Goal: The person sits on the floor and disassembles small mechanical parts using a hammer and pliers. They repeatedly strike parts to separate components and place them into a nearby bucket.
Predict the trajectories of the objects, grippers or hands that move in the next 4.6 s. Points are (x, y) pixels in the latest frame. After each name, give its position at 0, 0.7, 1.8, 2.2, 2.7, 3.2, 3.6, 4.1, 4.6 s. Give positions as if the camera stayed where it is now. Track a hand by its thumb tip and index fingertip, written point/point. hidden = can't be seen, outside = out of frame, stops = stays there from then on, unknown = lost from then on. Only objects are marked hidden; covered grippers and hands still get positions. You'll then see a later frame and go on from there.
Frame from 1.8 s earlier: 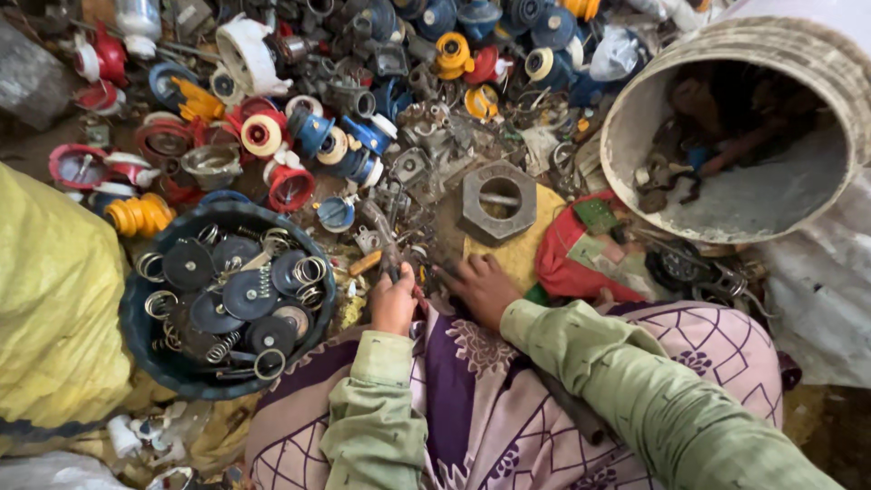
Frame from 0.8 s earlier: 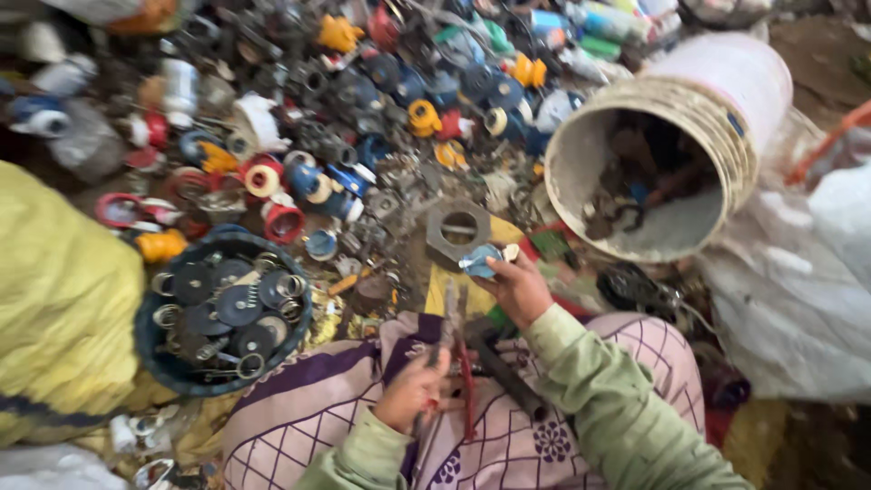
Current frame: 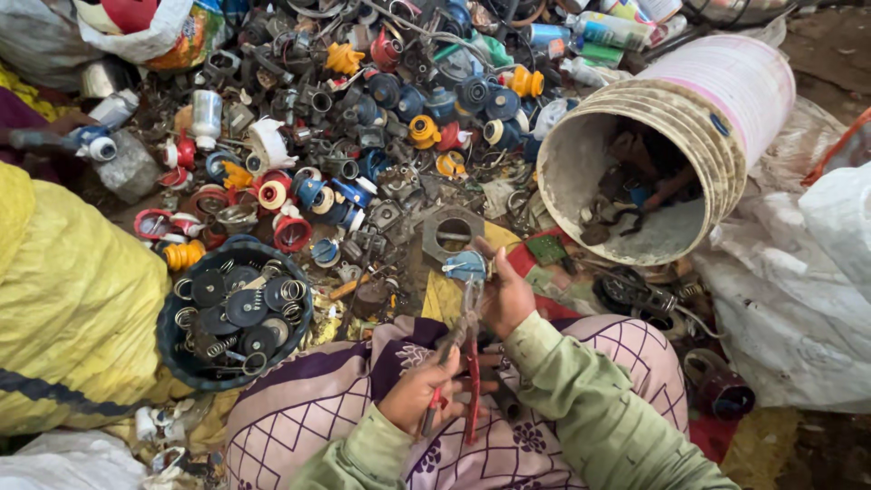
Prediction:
red-handled pliers: (463, 340) (443, 341) (444, 339) (442, 334) (433, 338) (419, 345) (394, 316) (397, 295) (402, 290)
metal hammer: (498, 385) (498, 385) (498, 385) (498, 385) (498, 385) (498, 385) (493, 372) (487, 367) (482, 319)
small blue valve part: (467, 267) (463, 263) (462, 264) (461, 265) (454, 272) (442, 281) (391, 260) (398, 242) (396, 241)
left hand: (451, 348)/(477, 338) (428, 358)/(454, 345) (429, 353)/(456, 348) (427, 352)/(451, 333) (417, 351)/(445, 348) (407, 353)/(426, 381) (419, 324)/(414, 332) (434, 309)/(425, 318) (441, 306)/(432, 323)
right hand: (504, 250)/(477, 241) (498, 246)/(464, 257) (491, 256)/(479, 263) (495, 259)/(469, 265) (484, 264)/(463, 269) (468, 273)/(446, 285) (477, 349)/(488, 348) (458, 365)/(449, 362) (477, 341)/(480, 291)

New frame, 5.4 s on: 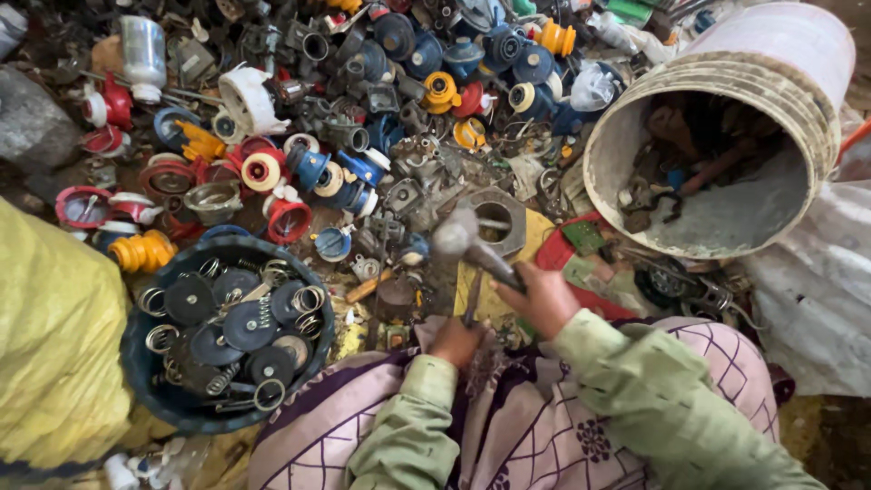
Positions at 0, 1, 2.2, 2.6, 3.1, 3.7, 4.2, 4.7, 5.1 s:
red-handled pliers: (471, 305) (466, 336) stops
metal hammer: (493, 264) (538, 260) (527, 276) (516, 270) (503, 269) (525, 247) (520, 253) (504, 262) (493, 263)
small blue valve part: (414, 249) (414, 249) (462, 253) (463, 255) (460, 255) (460, 256) (468, 259) (462, 255) (459, 258)
left hand: (490, 325)/(475, 335) (420, 294)/(419, 273) (444, 272)/(441, 264) (447, 269)/(450, 270) (448, 263)/(452, 266) (456, 267)/(456, 265) (461, 269)/(461, 270) (456, 264)/(456, 263) (452, 261)/(456, 262)
right hand: (498, 289)/(519, 285) (533, 286)/(539, 306) (522, 294)/(529, 317) (516, 291)/(524, 309) (500, 290)/(522, 303) (523, 275)/(531, 285) (518, 272)/(530, 295) (505, 283)/(521, 299) (494, 281)/(512, 294)

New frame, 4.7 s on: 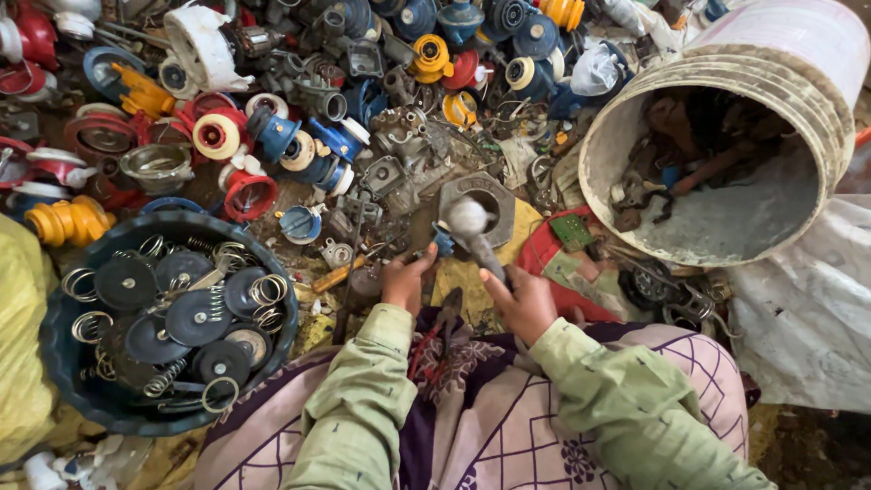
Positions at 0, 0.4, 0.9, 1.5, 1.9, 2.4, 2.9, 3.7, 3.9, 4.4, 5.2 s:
red-handled pliers: (440, 329) (440, 329) (440, 329) (440, 329) (440, 329) (440, 329) (434, 329) (430, 335) (429, 328) (391, 299) (435, 311)
metal hammer: (486, 256) (474, 257) (499, 246) (526, 301) (501, 326) (482, 361) stops
small blue valve part: (441, 242) (438, 246) (440, 265) (440, 265) (437, 268) (453, 264) (483, 265) (479, 269) (476, 271) (486, 248) (489, 250)
left hand: (433, 249)/(433, 247) (430, 246)/(434, 247) (423, 246)/(426, 246) (414, 268)/(419, 248) (420, 288)/(440, 257) (464, 277)/(434, 254) (424, 333)/(415, 322) (425, 324)/(407, 326) (433, 335)/(411, 348) (396, 319)/(403, 314) (428, 353)/(433, 339)
right hand: (484, 276)/(500, 292) (473, 274)/(491, 288) (489, 254)/(511, 268) (517, 299)/(510, 304) (468, 370)/(482, 361) (492, 245)/(474, 273) (513, 230)/(472, 250) (513, 237)/(471, 259) (508, 238)/(468, 257) (473, 269)/(493, 229) (475, 270)/(507, 214)

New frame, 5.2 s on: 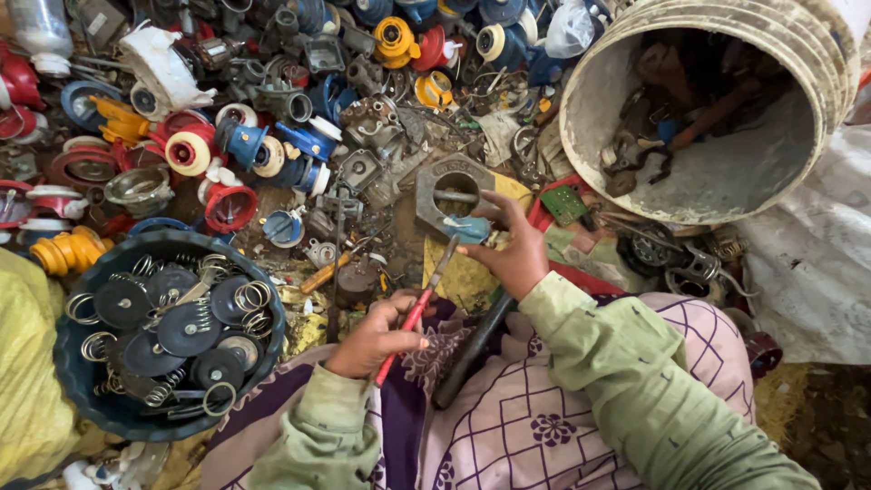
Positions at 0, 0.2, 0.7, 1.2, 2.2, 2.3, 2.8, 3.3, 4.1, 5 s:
red-handled pliers: (425, 297) (427, 289) (419, 292) (408, 293) (405, 285) (400, 286) (404, 284) (413, 284) (422, 282) (416, 275)
metal hammer: (476, 343) (476, 343) (476, 343) (481, 333) (500, 290) (500, 291) (518, 279) (489, 230) (469, 247) (489, 219)
small blue valve part: (468, 230) (460, 236) (441, 226) (424, 238) (426, 235) (423, 235) (426, 230) (435, 235) hidden hidden
left hand: (421, 340)/(425, 325) (426, 334)/(426, 326) (423, 331)/(431, 302) (407, 302)/(418, 291) (407, 284)/(414, 282) (402, 284)/(410, 283) (407, 281)/(414, 281) (409, 275)/(422, 283) (417, 263)/(431, 274) (419, 264)/(429, 264)
right hand: (459, 252)/(486, 191) (454, 261)/(476, 198) (465, 233)/(485, 190) (497, 242)/(501, 237) (493, 271)/(495, 276) (489, 275)/(489, 282) (505, 265)/(509, 272) (494, 267)/(510, 213) (484, 269)/(490, 230) (497, 246)/(507, 216)

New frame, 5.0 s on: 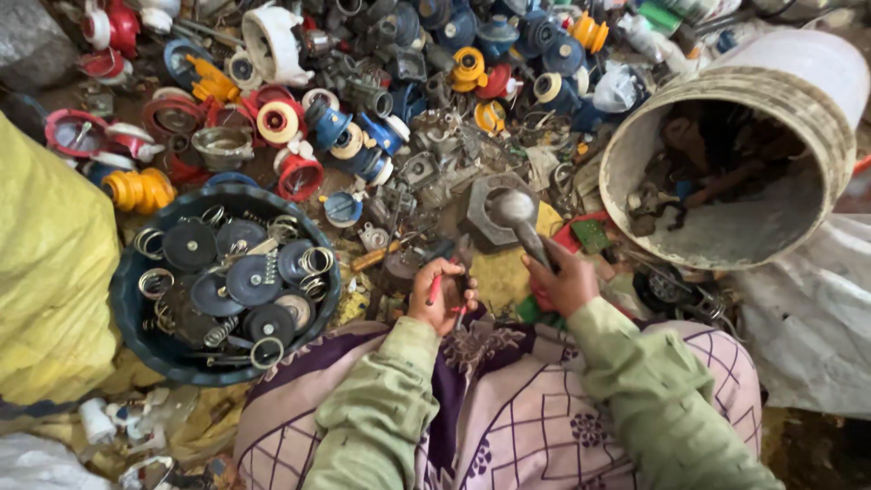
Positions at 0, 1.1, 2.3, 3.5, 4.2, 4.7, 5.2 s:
red-handled pliers: (450, 278) (432, 352) stops
metal hammer: (528, 237) (514, 331) stops
small blue valve part: hidden (421, 260) (470, 261) (481, 278) (481, 275) (486, 275) (480, 265)
left hand: (452, 269)/(461, 271) (431, 274)/(413, 251) (467, 284)/(459, 250) (478, 295)/(481, 267) (482, 293)/(478, 264) (483, 295)/(483, 268) (482, 287)/(466, 262)
right hand: (527, 264)/(538, 239) (510, 303)/(516, 280) (500, 267)/(502, 254) (500, 269)/(506, 267) (501, 267)/(506, 262) (502, 267)/(510, 260) (508, 260)/(510, 256)

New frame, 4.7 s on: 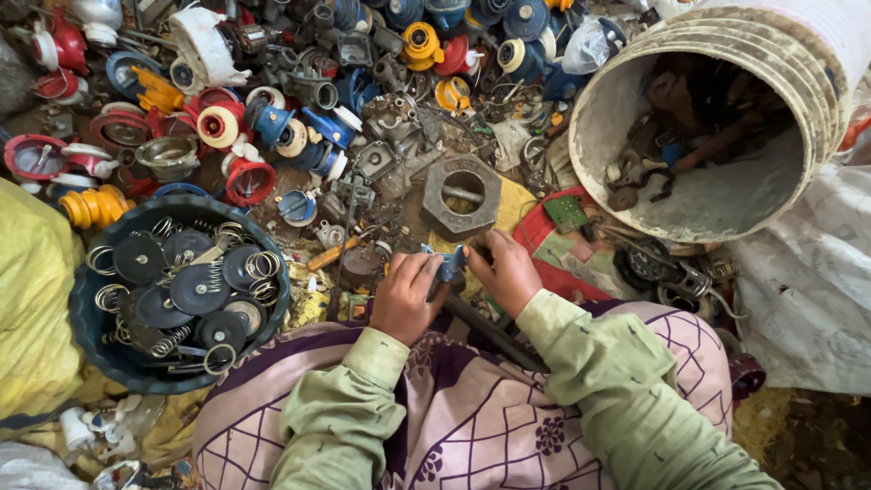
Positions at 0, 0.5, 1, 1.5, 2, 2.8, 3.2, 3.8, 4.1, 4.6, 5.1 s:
small blue valve part: (448, 264) (439, 254) (436, 251) (298, 237) hidden hidden hidden hidden hidden hidden hidden
round blue gas regulator: (562, 82) (562, 82) (562, 82) (562, 82) (562, 82) (562, 82) (562, 82) (558, 85) (555, 86) (551, 89) (473, 229)
left hand: (445, 285)/(439, 257) (443, 277)/(424, 252) (442, 273)/(417, 250) (325, 271)/(268, 255) outside (341, 238)/(359, 241) (371, 249)/(384, 251) (386, 266)/(399, 269) (390, 266)/(402, 270) (404, 256)/(410, 262) (410, 245)/(416, 250)
right hand: (467, 254)/(477, 245) (474, 246)/(479, 241) (473, 250)/(479, 241) (480, 238)/(481, 227) (473, 236)/(475, 225) (512, 231)/(515, 205) (528, 199)/(520, 177) (554, 59)/(562, 59) (564, 72)/(568, 70) (604, 54)/(617, 41) (479, 228)/(479, 214)

